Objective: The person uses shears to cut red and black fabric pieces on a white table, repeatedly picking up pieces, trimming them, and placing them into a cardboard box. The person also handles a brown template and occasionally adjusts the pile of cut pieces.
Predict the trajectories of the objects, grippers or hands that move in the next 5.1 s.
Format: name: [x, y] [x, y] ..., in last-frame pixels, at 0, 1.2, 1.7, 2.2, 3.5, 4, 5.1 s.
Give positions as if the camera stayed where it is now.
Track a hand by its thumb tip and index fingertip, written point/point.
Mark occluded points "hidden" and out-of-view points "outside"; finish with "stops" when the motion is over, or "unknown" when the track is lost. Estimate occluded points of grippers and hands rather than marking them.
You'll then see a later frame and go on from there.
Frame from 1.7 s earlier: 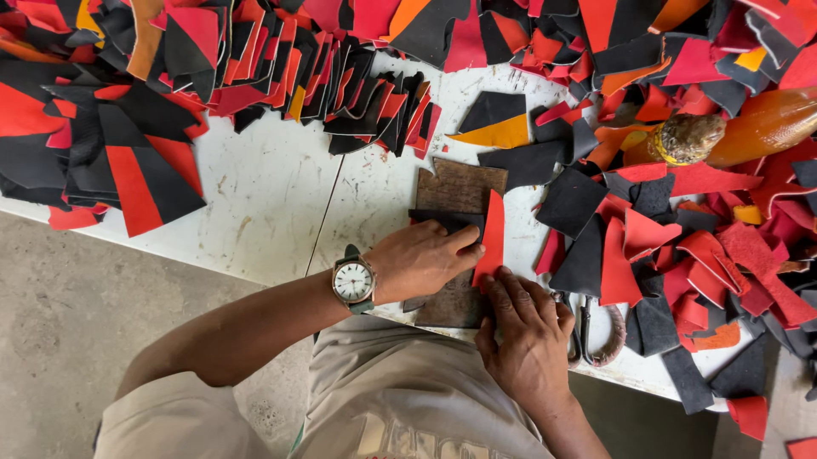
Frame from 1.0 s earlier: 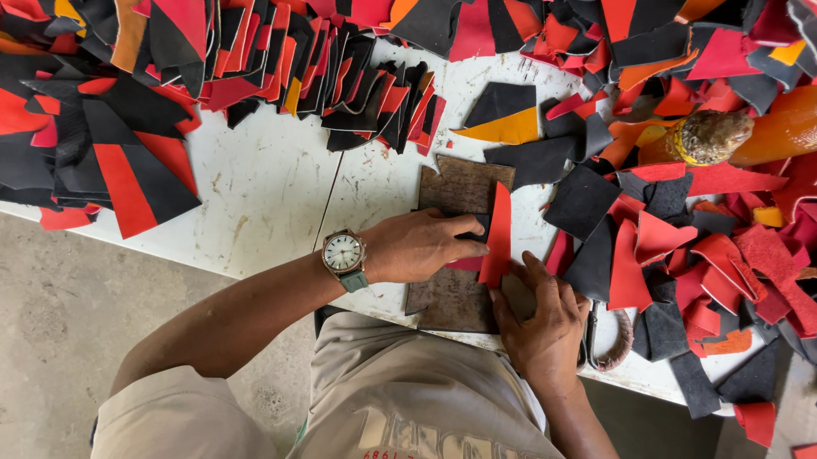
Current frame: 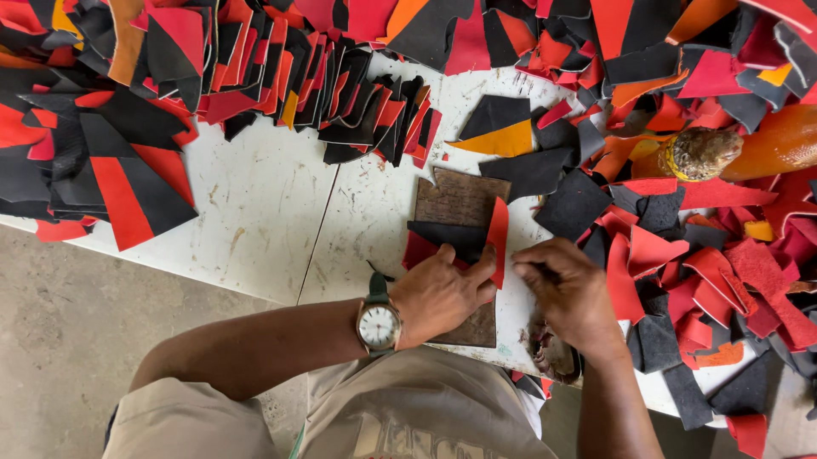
large metal shears: [555, 347] [622, 339] [678, 349] [633, 268] [664, 331] [637, 301] [608, 293]
red fabric strip: [497, 240] [499, 234] [497, 231] [496, 232] [603, 271] [644, 229] [629, 253]
left hand: [462, 298]/[474, 282] [480, 309]/[481, 281] [482, 318]/[484, 281] [487, 316]/[494, 269] [604, 276]/[600, 266] [628, 218]/[597, 200] [624, 242]/[595, 226]
right hand: [520, 273]/[520, 265] [638, 395]/[645, 325] [648, 381]/[644, 348] [618, 278]/[634, 275] [634, 337]/[656, 332] [623, 322]/[610, 306] [601, 320]/[583, 315]

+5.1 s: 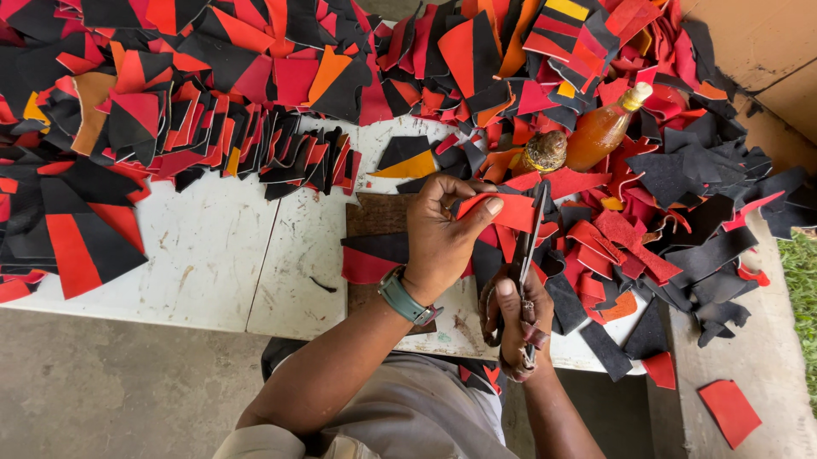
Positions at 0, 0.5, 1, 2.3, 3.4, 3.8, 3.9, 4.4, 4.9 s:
large metal shears: [522, 275] [528, 294] [548, 309] [548, 309] [581, 307] [554, 300] [558, 301] [558, 310] [538, 301]
red fabric strip: [500, 210] [440, 234] [440, 244] [428, 254] [460, 228] [548, 236] [555, 236] [556, 240] [482, 249]
left hand: [494, 202]/[473, 196] [446, 209]/[444, 207] [388, 249]/[371, 196] [363, 293]/[355, 229] [454, 236]/[450, 220] [533, 245]/[544, 237] [540, 245]/[552, 236] [544, 253]/[556, 245] [446, 273]/[467, 251]
right hand: [504, 276]/[495, 284] [532, 308]/[553, 267] [448, 255]/[455, 252] [445, 262]/[446, 254] [552, 345]/[549, 323] [532, 328]/[533, 328] [533, 323]/[534, 323] [530, 315]/[530, 341] [538, 328]/[563, 309]

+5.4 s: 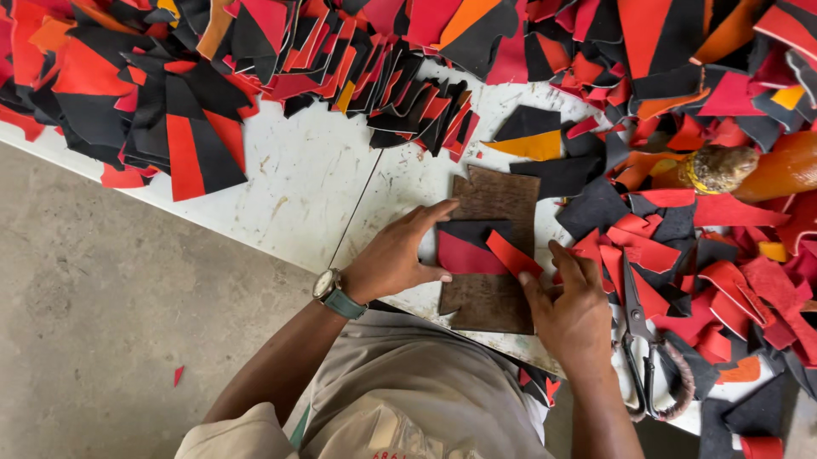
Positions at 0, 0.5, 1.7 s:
red fabric strip: [513, 256] [527, 262] [525, 245]
left hand: [448, 281]/[455, 198] [450, 270]/[475, 202] [455, 262]/[462, 199]
right hand: [525, 281]/[549, 252] [536, 284]/[554, 282] [581, 275]/[578, 265]

